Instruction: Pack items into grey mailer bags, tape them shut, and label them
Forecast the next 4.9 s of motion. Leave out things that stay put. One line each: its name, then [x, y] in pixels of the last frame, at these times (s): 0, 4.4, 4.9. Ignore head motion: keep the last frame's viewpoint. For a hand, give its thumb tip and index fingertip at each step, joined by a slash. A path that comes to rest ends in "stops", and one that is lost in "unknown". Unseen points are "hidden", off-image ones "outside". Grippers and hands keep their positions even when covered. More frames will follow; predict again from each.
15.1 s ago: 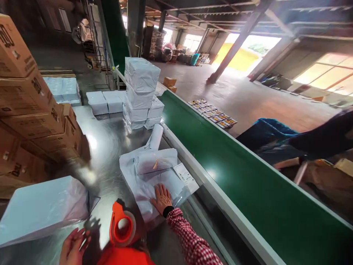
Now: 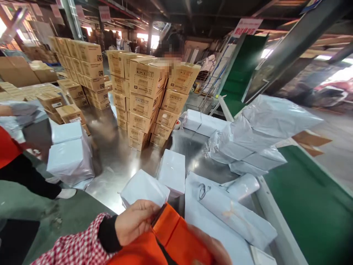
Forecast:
plain grey mailer parcel: [145, 191] [137, 179] [134, 178]
left hand: [160, 205]/[159, 222] [143, 208]/[154, 197] [137, 206]/[150, 205]

